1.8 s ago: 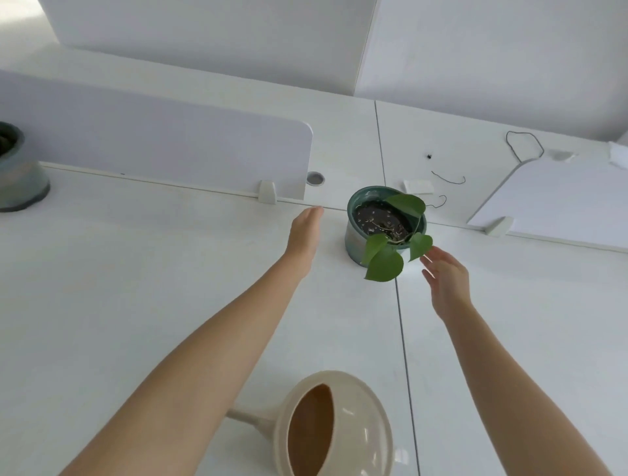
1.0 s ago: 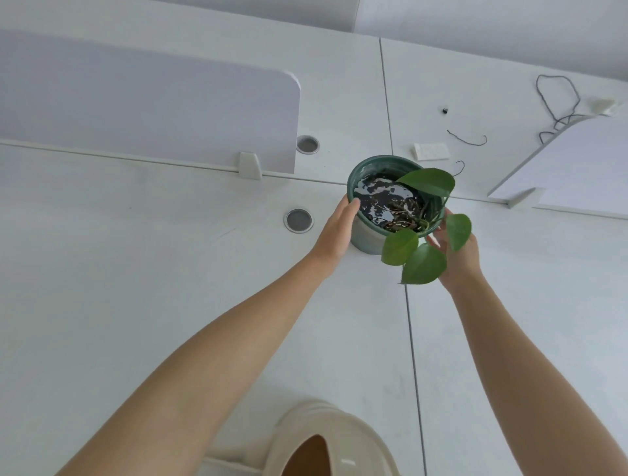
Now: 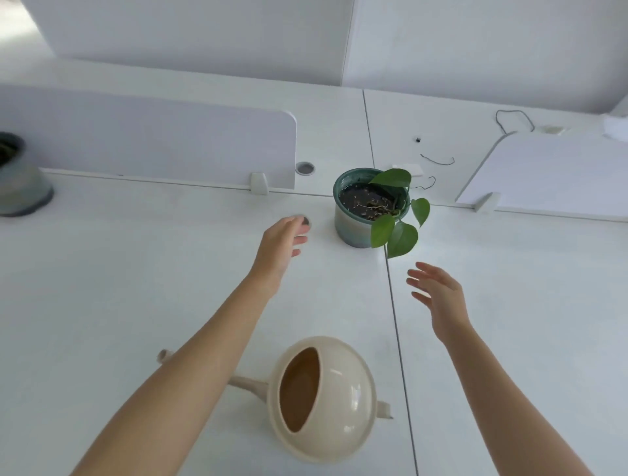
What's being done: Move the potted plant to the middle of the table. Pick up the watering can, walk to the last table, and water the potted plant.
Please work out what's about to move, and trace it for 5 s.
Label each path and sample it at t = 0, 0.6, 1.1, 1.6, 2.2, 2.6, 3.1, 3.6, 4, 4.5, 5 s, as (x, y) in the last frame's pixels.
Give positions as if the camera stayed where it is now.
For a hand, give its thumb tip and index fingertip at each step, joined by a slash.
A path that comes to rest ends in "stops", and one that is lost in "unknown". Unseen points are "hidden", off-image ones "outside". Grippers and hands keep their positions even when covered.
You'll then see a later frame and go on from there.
cream watering can: (322, 398) (322, 398) (322, 385) (315, 389) outside outside hidden outside outside outside outside
left hand: (304, 217)/(311, 222) (160, 372)/(187, 376) (203, 359)/(209, 342) (208, 384)/(211, 379) unknown
right hand: (420, 283)/(413, 265) (390, 376)/(378, 384) (378, 390)/(367, 406) (365, 384)/(356, 404) outside outside unknown

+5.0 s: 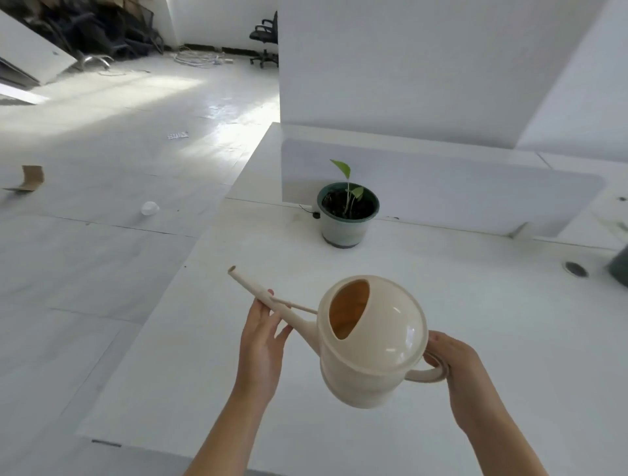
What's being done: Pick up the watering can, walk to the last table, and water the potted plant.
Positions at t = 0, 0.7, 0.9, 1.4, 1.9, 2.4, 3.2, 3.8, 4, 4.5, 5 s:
cream watering can: (370, 338) (404, 275) (409, 273) (407, 269) (433, 276) (437, 266) (411, 281) (404, 339) (388, 346) (351, 336) (332, 334)
left hand: (282, 308)/(279, 287) (348, 230)/(353, 231) (356, 225)/(362, 228) (359, 225)/(365, 226) (385, 230)/(387, 231) (390, 222)/(392, 223) (365, 234)/(368, 235) (344, 283)/(352, 282) (326, 293)/(332, 288) (285, 297)/(293, 289) (263, 301)/(261, 295)
right hand: (416, 339)/(401, 344) (444, 265)/(434, 270) (447, 256)/(437, 262) (441, 246)/(432, 255) (468, 252)/(459, 264) (470, 238)/(460, 254) (440, 265)/(434, 270) (440, 345)/(428, 344) (422, 351)/(411, 356) (385, 339)/(378, 345) (379, 314)/(368, 324)

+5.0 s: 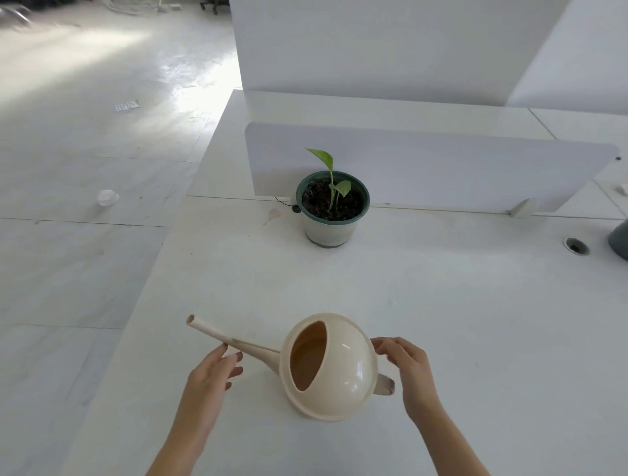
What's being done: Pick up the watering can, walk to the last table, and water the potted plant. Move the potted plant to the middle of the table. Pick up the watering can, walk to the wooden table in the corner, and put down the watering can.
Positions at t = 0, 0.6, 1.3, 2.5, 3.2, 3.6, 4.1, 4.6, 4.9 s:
cream watering can: (328, 366) (328, 366) (328, 366) (328, 366) (328, 366) (333, 360) (337, 367) outside outside
left hand: (243, 350)/(240, 335) (298, 200)/(298, 192) (313, 205)/(294, 198) (235, 245)/(236, 227) (205, 341)/(207, 323) (219, 325)/(226, 315) (201, 314)/(217, 298) (267, 395)/(284, 383) outside
right hand: (383, 348)/(370, 356) (356, 223)/(369, 207) (361, 191)/(366, 187) (405, 237)/(390, 238) (378, 373)/(364, 376) (376, 371)/(369, 386) (387, 387)/(378, 407) outside outside

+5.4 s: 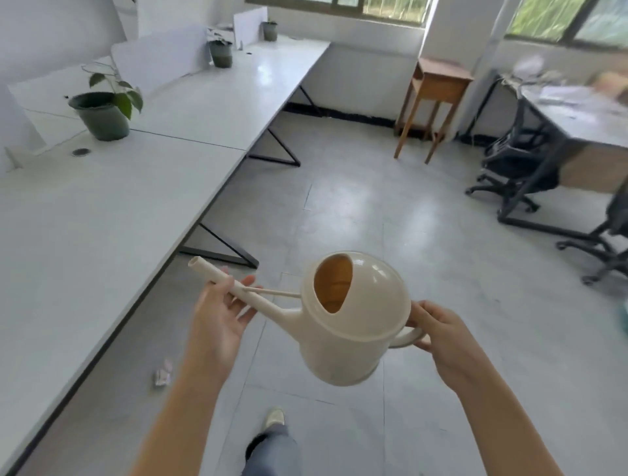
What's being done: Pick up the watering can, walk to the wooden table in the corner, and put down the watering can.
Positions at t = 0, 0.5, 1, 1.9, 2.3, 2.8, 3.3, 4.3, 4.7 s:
cream watering can: (353, 316) (422, 238) (427, 174) (426, 106) (426, 94) (435, 76) (435, 70) (463, 58) (460, 52)
left hand: (231, 278)/(235, 270) (345, 194)/(342, 182) (376, 137)/(374, 137) (392, 83)/(389, 85) (398, 67)/(395, 70) (407, 59)/(408, 57) (411, 54)/(411, 53) (443, 44)/(442, 44) (440, 42)/(442, 38)
right hand: (401, 301)/(399, 319) (469, 220)/(453, 245) (460, 149)/(451, 176) (446, 85)/(440, 107) (441, 86)/(439, 90) (452, 57)/(446, 74) (448, 56)/(446, 67) (473, 48)/(473, 54) (473, 37)/(468, 49)

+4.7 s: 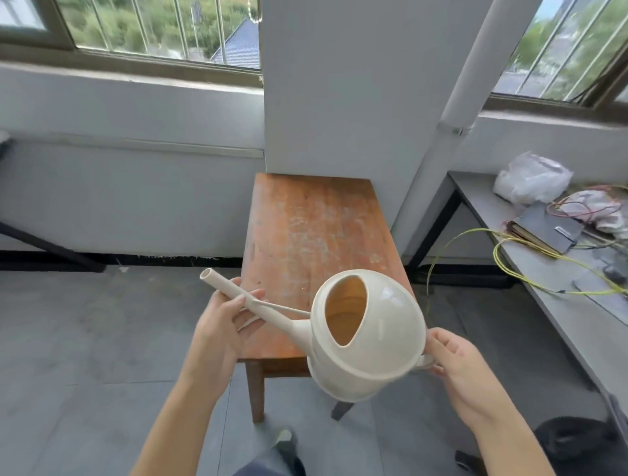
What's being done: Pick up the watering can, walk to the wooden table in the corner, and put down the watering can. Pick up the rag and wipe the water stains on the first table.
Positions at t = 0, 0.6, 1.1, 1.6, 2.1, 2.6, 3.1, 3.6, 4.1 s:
cream watering can: (365, 334) (333, 254) (340, 196) (335, 170) (331, 175) (325, 178) (325, 178) (325, 178) hidden
left hand: (242, 295)/(250, 276) (245, 210)/(243, 204) (272, 164)/(274, 157) (287, 145)/(288, 140) (284, 151)/(286, 147) (275, 178)/(274, 177) (216, 301)/(215, 299) outside outside
right hand: (431, 340)/(406, 343) (365, 244)/(359, 251) (365, 180)/(360, 190) (356, 160)/(356, 162) (351, 162)/(351, 165) (368, 169)/(367, 168) (348, 250)/(344, 243) (332, 445)/(311, 426) outside

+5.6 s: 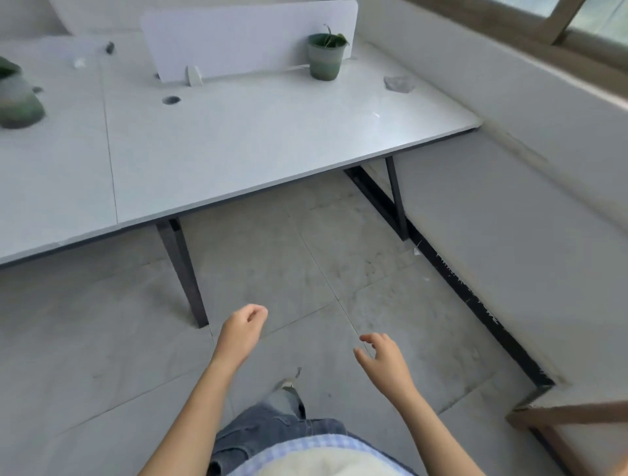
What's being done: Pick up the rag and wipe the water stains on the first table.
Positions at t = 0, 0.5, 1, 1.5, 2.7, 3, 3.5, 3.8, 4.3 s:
gray rag: (398, 84) (398, 84) (398, 84) (398, 84) (389, 92) (364, 125) (391, 89) (358, 77) (347, 87)
left hand: (263, 311)/(270, 320) (325, 232)/(328, 235) (381, 157)/(385, 160) (375, 113)/(379, 114) (348, 114)/(334, 122) (348, 113)/(334, 122) (342, 112)/(333, 120) (318, 114)/(300, 121) (315, 116)/(299, 119)
right hand: (356, 345)/(360, 333) (380, 260)/(382, 258) (426, 174)/(426, 174) (417, 122)/(417, 121) (381, 89)/(378, 89) (365, 124)/(355, 122) (381, 86)/(381, 86) (350, 76)/(347, 73) (341, 86)/(335, 88)

